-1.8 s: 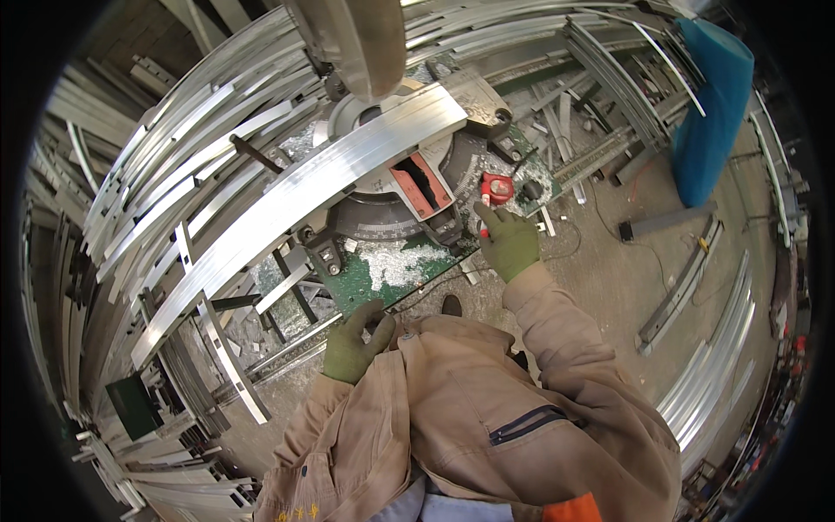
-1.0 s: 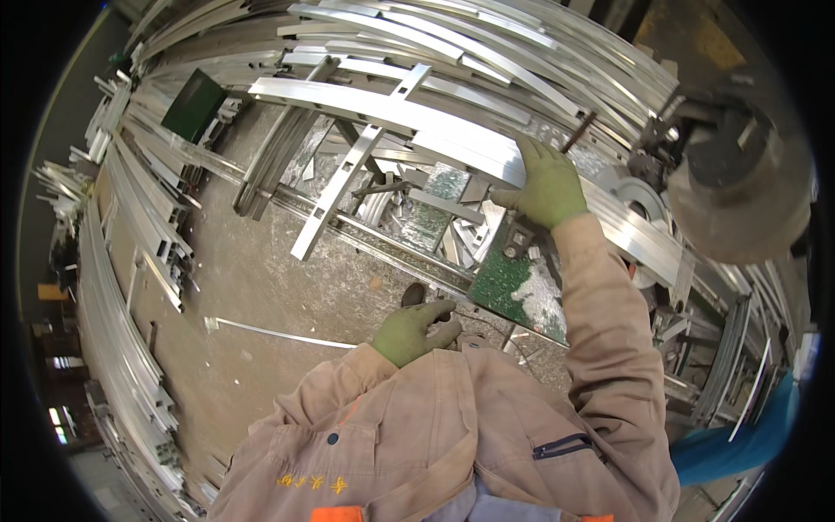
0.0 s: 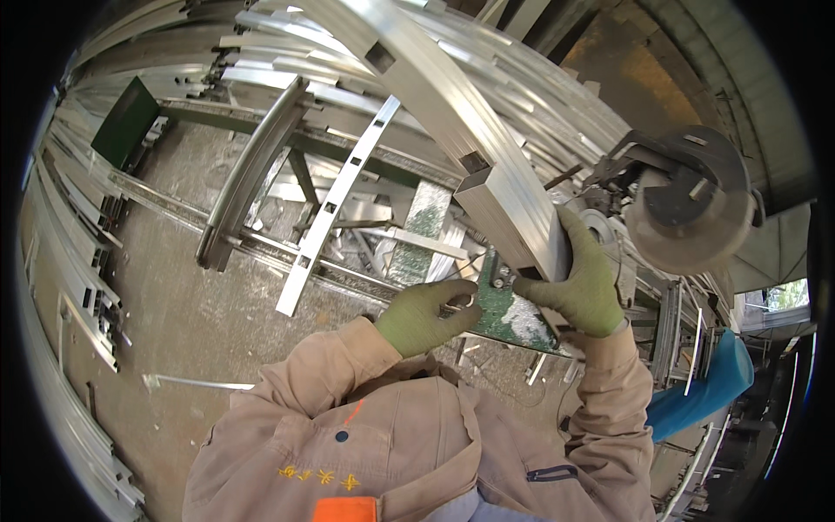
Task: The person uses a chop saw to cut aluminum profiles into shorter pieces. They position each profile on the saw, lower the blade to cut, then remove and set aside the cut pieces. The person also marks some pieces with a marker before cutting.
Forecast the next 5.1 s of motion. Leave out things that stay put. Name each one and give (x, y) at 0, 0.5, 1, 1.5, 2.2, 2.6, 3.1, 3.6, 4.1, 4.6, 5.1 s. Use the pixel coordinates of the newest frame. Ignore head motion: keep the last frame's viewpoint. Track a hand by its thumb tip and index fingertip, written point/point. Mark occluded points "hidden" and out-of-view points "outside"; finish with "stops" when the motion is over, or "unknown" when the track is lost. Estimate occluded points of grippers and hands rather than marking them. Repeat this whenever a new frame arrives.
long aluminum profile with square holes: (515, 176) (682, 260) (683, 328) (693, 333) (687, 359) (638, 413) (608, 406) (529, 412) (501, 418) (476, 420) (493, 415)
short aluminum profile offcut: (535, 248) (603, 354) (596, 383) (586, 377) (544, 385) (532, 417) (508, 414) (477, 415) (489, 432) (477, 436) (477, 428)
left hand: (476, 318)/(472, 292) (566, 433)/(586, 354) (563, 449)/(574, 379) (546, 443)/(572, 370) (496, 483)/(524, 415) (476, 490)/(497, 431) (480, 483)/(483, 429) (458, 451)/(475, 401) (459, 451)/(467, 408) (455, 455)/(458, 412) (459, 446)/(453, 409)
right hand: (519, 288)/(549, 207) (597, 442)/(630, 342) (602, 470)/(624, 391) (595, 462)/(631, 384) (576, 484)/(612, 421) (598, 487)/(605, 427) (573, 452)/(573, 412) (532, 432)/(517, 419) (531, 432)/(527, 413) (509, 431)/(496, 424) (506, 432)/(489, 426)

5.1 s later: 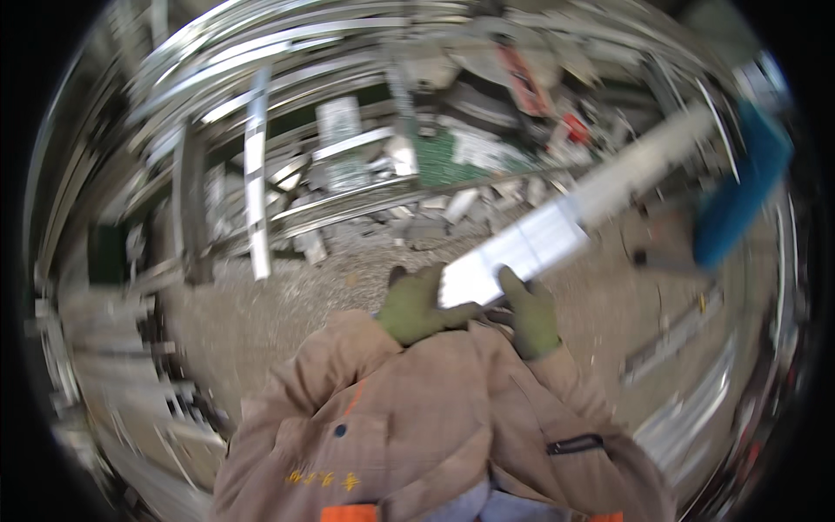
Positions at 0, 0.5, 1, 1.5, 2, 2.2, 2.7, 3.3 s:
long aluminum profile with square holes: (489, 258) (507, 241) (516, 241) (527, 205) (531, 197) (520, 190) (473, 201) (502, 231)
short aluminum profile offcut: (489, 284) (487, 287) (491, 292) (525, 316) (587, 351) (609, 376) (605, 291) hidden
left hand: (468, 311)/(447, 274) (458, 295)/(443, 270) (454, 288)/(448, 275) (461, 256)/(449, 274) (469, 243)/(453, 255) (447, 242)/(436, 247) (401, 277)/(394, 276) (415, 315)/(404, 301)
right hand: (505, 268)/(495, 274) (494, 270)/(487, 269) (500, 280)/(490, 278) (546, 299)/(527, 303) (655, 344)/(635, 323) (711, 394)/(698, 376) (625, 290)/(623, 287) (495, 227)/(505, 225)

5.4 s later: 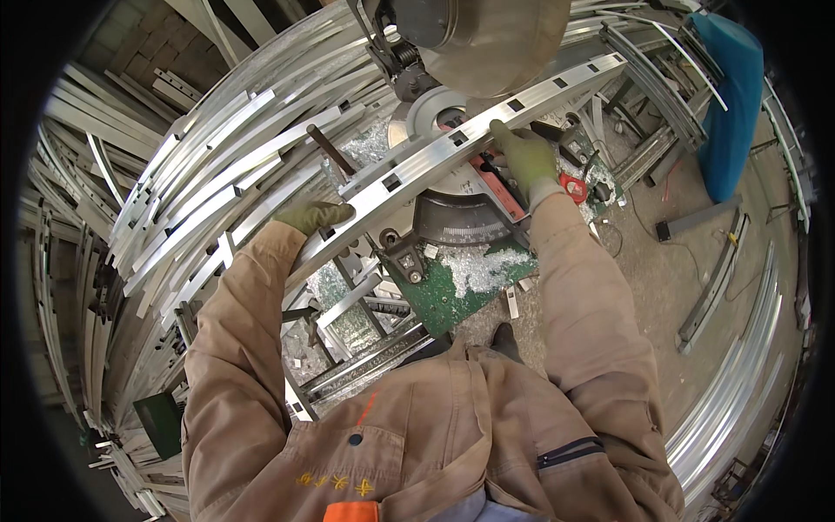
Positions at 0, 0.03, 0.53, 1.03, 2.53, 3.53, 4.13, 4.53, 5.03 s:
long aluminum profile with square holes: (411, 171) (410, 170) (415, 173) (397, 184) (388, 171) (380, 173) (380, 173) (367, 189) (379, 181)
short aluminum profile with four square holes: (298, 407) (298, 407) (298, 407) (298, 407) (249, 313) (349, 295) (331, 266) (316, 271) (287, 273)
left hand: (351, 211)/(349, 219) (350, 210)/(348, 219) (340, 255)/(313, 236) (341, 247)/(324, 234) (293, 350)/(278, 361) (327, 343)/(303, 312) (222, 341)/(194, 338) (239, 343)/(225, 339) (236, 323)/(229, 318)
right hand: (495, 128)/(501, 139) (492, 125)/(497, 139) (490, 120)/(496, 132) (502, 108)/(502, 123) (528, 93)/(528, 115) (407, 228)/(401, 238) (396, 194)/(397, 203) (409, 192)/(402, 201) (421, 176)/(419, 183)

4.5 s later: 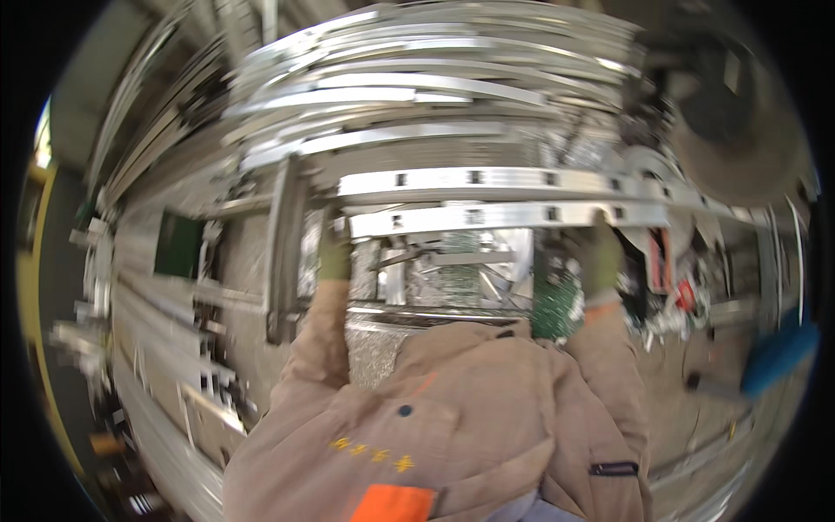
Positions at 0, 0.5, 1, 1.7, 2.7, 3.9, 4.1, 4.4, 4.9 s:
long aluminum profile with square holes: (555, 181) (560, 182) (558, 183) (568, 173) (568, 173) (568, 173) (568, 173) (568, 173) (580, 174)
short aluminum profile with four square holes: (509, 215) (509, 202) (508, 200) (532, 198) (522, 193) (430, 304) (415, 292) (421, 287) (454, 291)
left hand: (345, 223)/(327, 210) (366, 203)/(350, 194) (364, 200)/(352, 190) (335, 197)/(331, 193) (334, 195)/(334, 193) (404, 314)/(409, 288) (392, 303)/(396, 276) (386, 303)/(389, 270) (542, 209)/(539, 173)
right hand: (595, 210)/(577, 212) (609, 205)/(596, 208) (607, 205)/(592, 208) (588, 198)/(576, 208) (584, 196)/(570, 208) (531, 304)/(515, 314) (522, 300)/(505, 312) (515, 301)/(501, 310) (569, 313)/(557, 315)

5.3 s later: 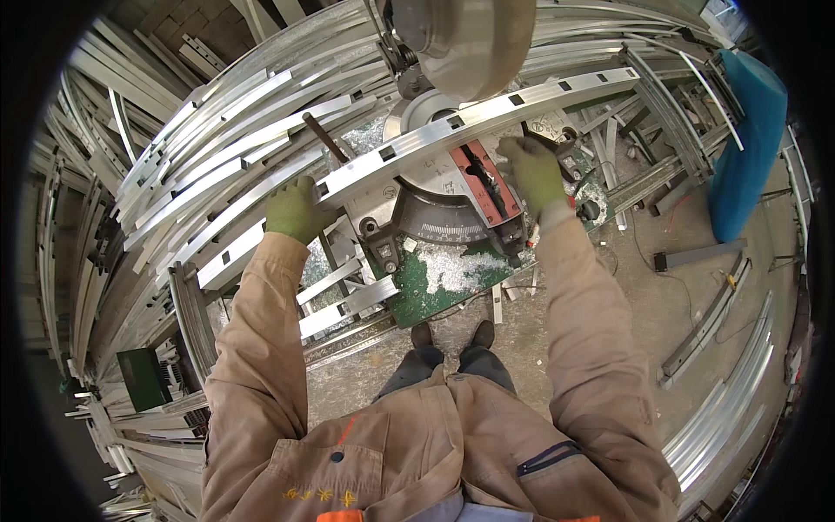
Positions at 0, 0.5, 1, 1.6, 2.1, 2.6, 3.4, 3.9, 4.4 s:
long aluminum profile with square holes: (417, 141) (406, 148) (408, 147) (426, 148) (417, 149) (406, 151) (412, 148) (408, 145) (395, 153)
chop saw head with round blade guard: (467, 37) (467, 37) (467, 37) (467, 37) (476, 1) (520, 53) (521, 62) (509, 51) (498, 61)
left hand: (334, 210)/(310, 187) (333, 214)/(309, 195) (334, 214)/(310, 193) (406, 175)/(379, 153) (405, 171)/(380, 153) (405, 168)/(381, 150) (406, 168)/(384, 148) (409, 170)/(383, 145) (333, 188)/(300, 185)
right hand: (499, 140)/(500, 145) (498, 106)/(499, 122) (503, 105)/(502, 123) (544, 89)/(538, 106) unknown

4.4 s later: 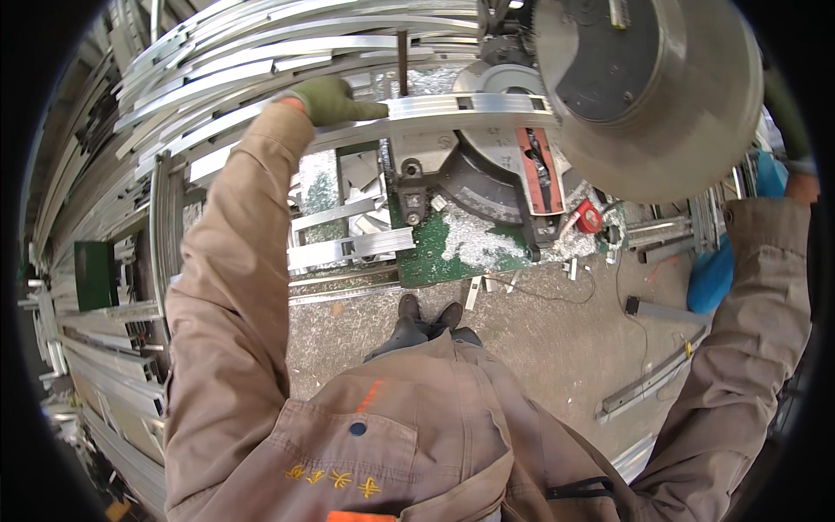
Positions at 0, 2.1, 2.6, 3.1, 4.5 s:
long aluminum profile with square holes: (437, 110) (449, 116) (456, 118) stops
chop saw head with round blade guard: (648, 81) hidden hidden hidden (658, 114)
left hand: (385, 116)/(342, 102) (362, 139)/(369, 100) (368, 152)/(365, 112) (367, 154)/(366, 107) (392, 154)/(368, 111)

